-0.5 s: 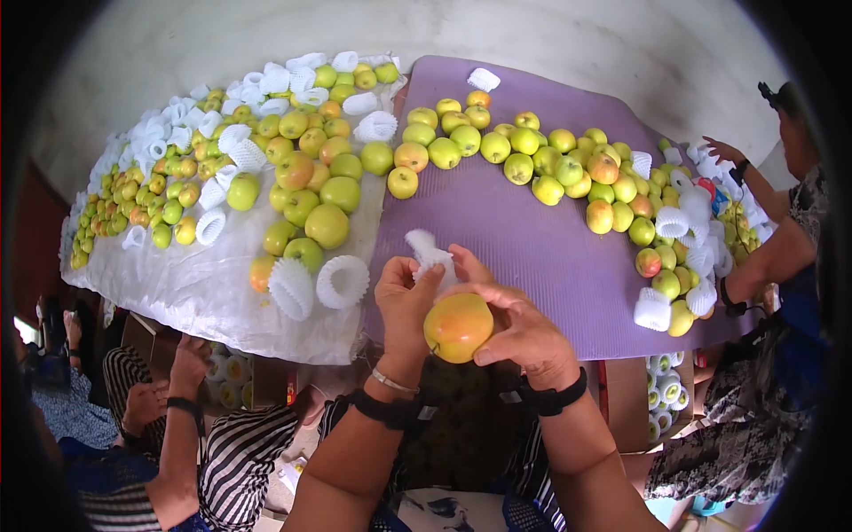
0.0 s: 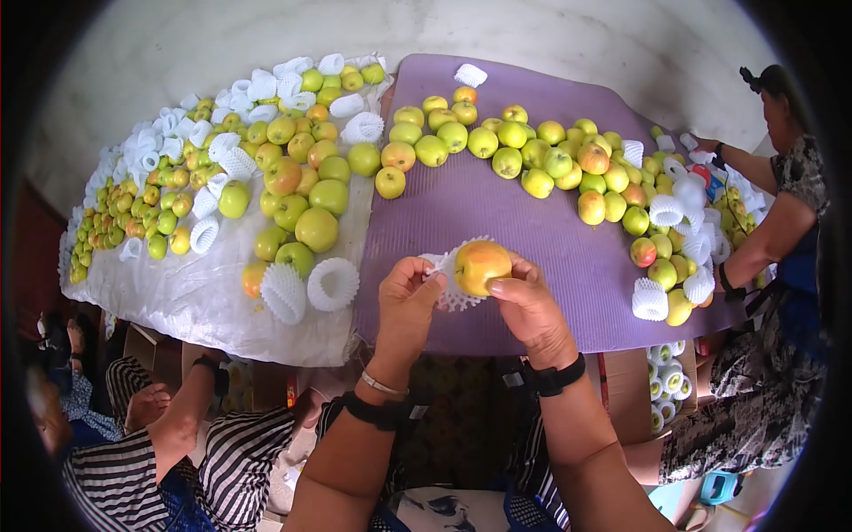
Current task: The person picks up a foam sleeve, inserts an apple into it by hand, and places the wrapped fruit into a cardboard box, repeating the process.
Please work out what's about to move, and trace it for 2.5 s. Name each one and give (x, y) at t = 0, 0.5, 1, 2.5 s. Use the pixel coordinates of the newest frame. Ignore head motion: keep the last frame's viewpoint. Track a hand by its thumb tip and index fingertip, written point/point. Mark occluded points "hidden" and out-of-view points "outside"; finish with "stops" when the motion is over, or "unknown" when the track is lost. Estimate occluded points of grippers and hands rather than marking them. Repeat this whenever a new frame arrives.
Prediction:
yellow-red apple: (482, 267) (481, 265) (476, 269) (457, 286)
white foam net sleeve: (453, 278) (457, 269) (466, 254) (467, 272)
left hand: (442, 275)/(436, 271) (443, 276)/(437, 274) (460, 288)/(450, 275) (441, 272)/(453, 259)
right hand: (491, 285)/(474, 253) (468, 287)/(485, 248) (467, 288)/(494, 240) (511, 258)/(519, 252)

